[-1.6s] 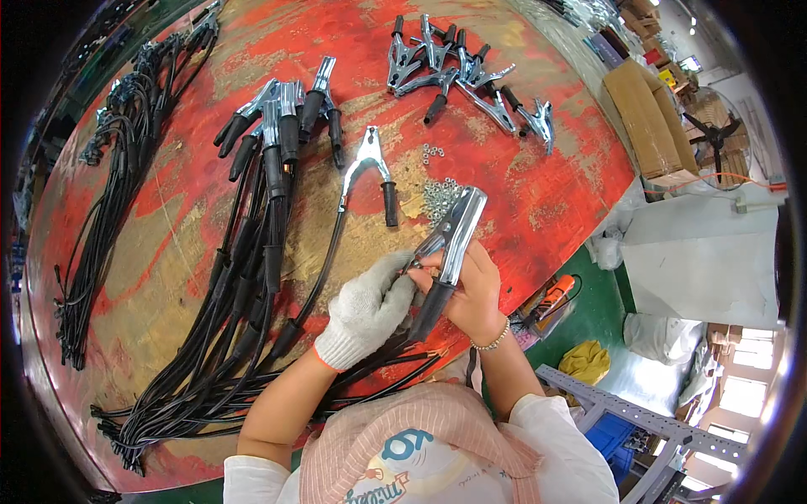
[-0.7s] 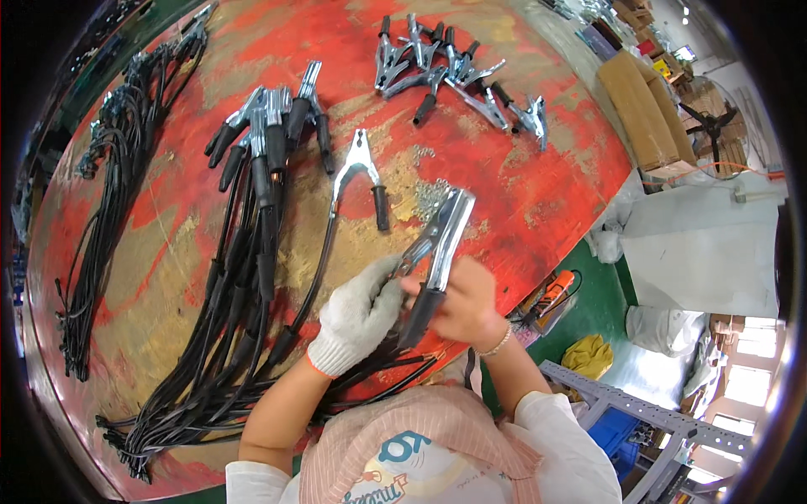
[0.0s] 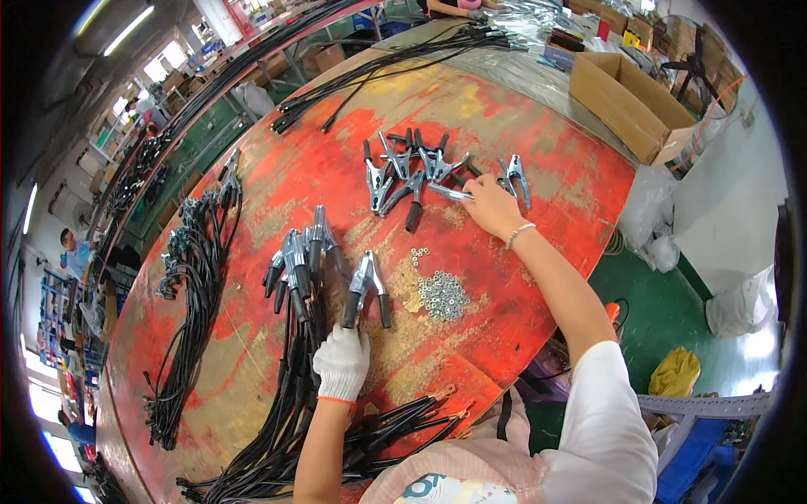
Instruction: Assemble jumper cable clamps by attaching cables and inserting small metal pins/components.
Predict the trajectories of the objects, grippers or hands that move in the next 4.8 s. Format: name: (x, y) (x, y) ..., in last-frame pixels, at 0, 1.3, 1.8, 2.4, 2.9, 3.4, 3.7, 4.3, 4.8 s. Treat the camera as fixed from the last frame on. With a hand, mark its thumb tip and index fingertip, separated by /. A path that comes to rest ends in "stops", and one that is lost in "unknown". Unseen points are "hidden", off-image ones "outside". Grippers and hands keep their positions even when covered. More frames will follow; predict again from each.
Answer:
silver clamp with one black grip: (456, 190) (468, 375) (630, 459) outside hidden hidden hidden hidden hidden
silver clamp with one black grip: (516, 170) (516, 170) (516, 170) (516, 170) (516, 170) (516, 170) (516, 170) (512, 166) (559, 280)
left hand: (363, 344)/(344, 318) (430, 399)/(434, 388) (477, 288)/(501, 259) (549, 249)/(578, 211) (451, 313)/(471, 275) (376, 434)/(370, 411) (396, 434)/(390, 411) (388, 384)/(388, 364) (338, 325)/(343, 300)
right hand: (467, 201)/(473, 196) (481, 380)/(476, 346) (623, 466)/(622, 458) outside (587, 466)/(594, 464) (561, 355)/(568, 340) (519, 206)/(524, 182) (510, 180)/(523, 161) (574, 274)/(556, 264)

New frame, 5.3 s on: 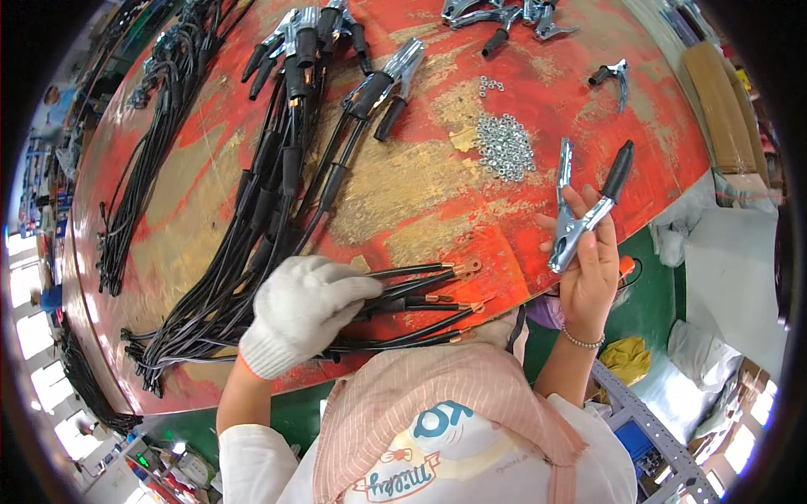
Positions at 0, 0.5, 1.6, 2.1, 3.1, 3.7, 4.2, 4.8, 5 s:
silver clamp with one black grip: (579, 224) (574, 229) (609, 210) (582, 207) (530, 218) (529, 226) (486, 165) (424, 148) (422, 152)
black cable with copper lug: (391, 272) (420, 270) (330, 242) (368, 206) (393, 243) (394, 245) (387, 225) (360, 228) (359, 225)
left hand: (355, 303)/(372, 289) (414, 296)/(412, 284) (379, 230)/(382, 237) (422, 189)/(419, 187) (450, 225)/(440, 226) (443, 225)/(437, 226) (428, 197)/(440, 195) (401, 176)/(421, 183) (401, 176)/(420, 185)
right hand: (592, 229)/(584, 189) (583, 242)/(588, 192) (611, 232)/(633, 207) (619, 219)/(601, 188) (547, 238)/(566, 161) (548, 240)/(562, 170) (521, 103)/(518, 86) (506, 169)/(502, 135) (510, 203)/(515, 156)

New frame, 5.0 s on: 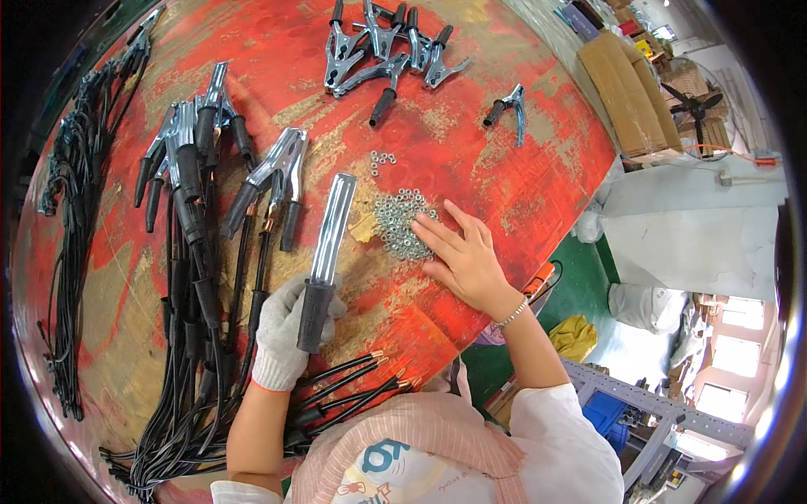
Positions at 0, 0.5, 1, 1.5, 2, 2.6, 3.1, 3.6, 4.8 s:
silver clamp with one black grip: (328, 249) (294, 235) (289, 193) (287, 191) (288, 194) (284, 192) (288, 192) (282, 192) (281, 192)
black cable with copper lug: (288, 340) (293, 329) (294, 310) stops
left hand: (314, 284)/(333, 284) (313, 281)/(318, 283) (302, 273)/(302, 271) (301, 274)/(299, 272) stops
right hand: (422, 273)/(419, 226) (573, 267)/(573, 253) (507, 302)/(517, 303) (484, 282)/(495, 266) (488, 275)/(500, 263) (487, 271)/(503, 255) (496, 270)/(503, 263) (492, 265)/(499, 260) (495, 279)/(502, 267)

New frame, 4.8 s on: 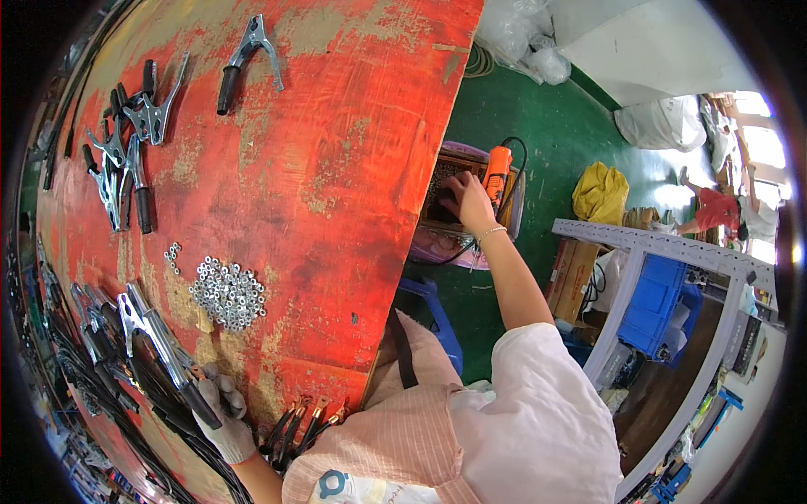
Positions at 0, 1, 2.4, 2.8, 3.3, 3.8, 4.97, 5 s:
silver clamp with one black grip: (151, 335) (152, 331) (156, 332) (156, 335) (192, 342) (197, 336) (223, 321) (223, 323)
black cable with copper lug: (221, 403) (219, 402) (221, 404) (221, 405) (225, 414) (233, 411) (246, 398) (248, 400)
handful of small silver screws: hidden hidden (466, 183) (469, 187) (469, 170) (241, 233) stops
left hand: (203, 379)/(207, 368) (203, 379)/(208, 369) (205, 378)/(208, 366) (204, 377)/(207, 367) (213, 375)/(220, 363) (217, 376)/(233, 361) (232, 375)/(242, 357) (235, 376)/(244, 358)
right hand: (446, 202)/(447, 184) (440, 183)/(432, 167) (457, 173)/(457, 167) (477, 166)/(473, 172) (484, 137)/(466, 131) (245, 223)/(237, 214) (291, 231)/(293, 217) (292, 230)/(295, 217)

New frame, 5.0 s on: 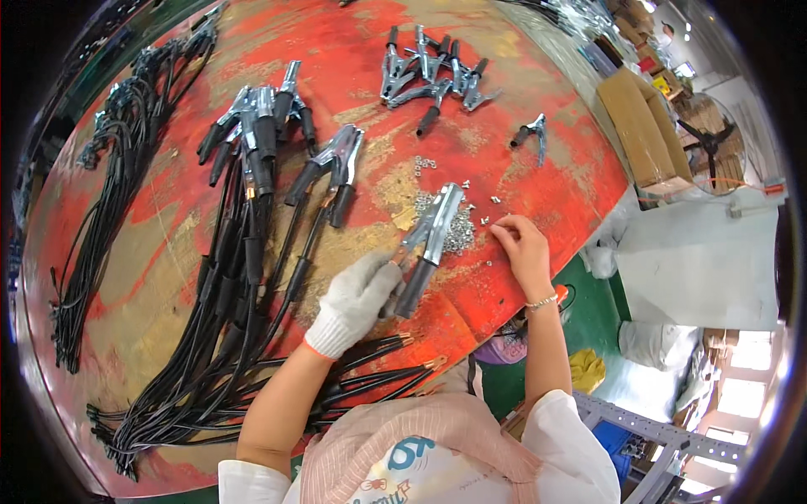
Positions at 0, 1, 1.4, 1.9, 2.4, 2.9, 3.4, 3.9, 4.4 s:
silver clamp with one black grip: (434, 232) (464, 265) (371, 211) (420, 241) (443, 241) (442, 244) (430, 243) (419, 235) (419, 231)
black cable with copper lug: (361, 301) (368, 317) (346, 309) (362, 317) (367, 322) (368, 322) (365, 312) (360, 305) (360, 304)
left hand: (394, 271)/(396, 270) (401, 289)/(407, 262) (377, 259)/(388, 255) (395, 283)/(407, 271) (404, 291)/(408, 270) (404, 291)/(408, 274) (393, 284)/(390, 264) stops
right hand: (497, 230)/(500, 226) (447, 268)/(426, 270) (500, 267)/(501, 259) (491, 267)/(492, 260) (415, 279)/(420, 264) (411, 280)/(420, 270) (401, 280)/(406, 269) (395, 274)/(402, 259) (403, 275)/(404, 260)

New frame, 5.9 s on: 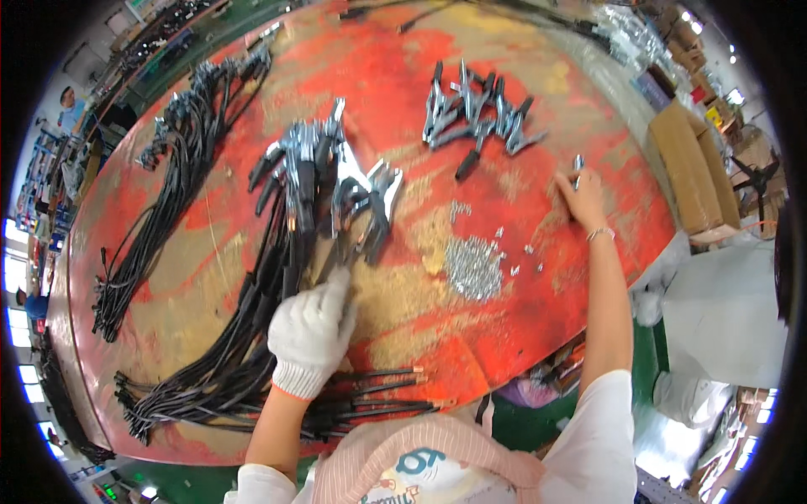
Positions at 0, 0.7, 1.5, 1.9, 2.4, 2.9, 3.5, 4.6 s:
silver clamp with one black grip: (576, 170) (575, 269) (501, 330) (493, 345) (488, 342) (441, 286) (483, 319) (438, 284)
black cable with copper lug: hidden (351, 358) (378, 364) (378, 361) (383, 358) (370, 337) (384, 351) (376, 346)
left hand: (350, 304)/(341, 273) (396, 351)/(392, 355) (426, 352)/(417, 343) (427, 348)/(425, 335) (429, 342)/(430, 327) (411, 309)/(424, 310) (421, 333)/(428, 325) (410, 315)/(427, 299)
right hand: (559, 180)/(574, 172) (623, 272)/(593, 231) (502, 354)/(519, 312) (472, 376)/(491, 334) (474, 365)/(480, 343) (512, 258)/(510, 250) (456, 309)/(453, 299) (499, 299)/(504, 292)

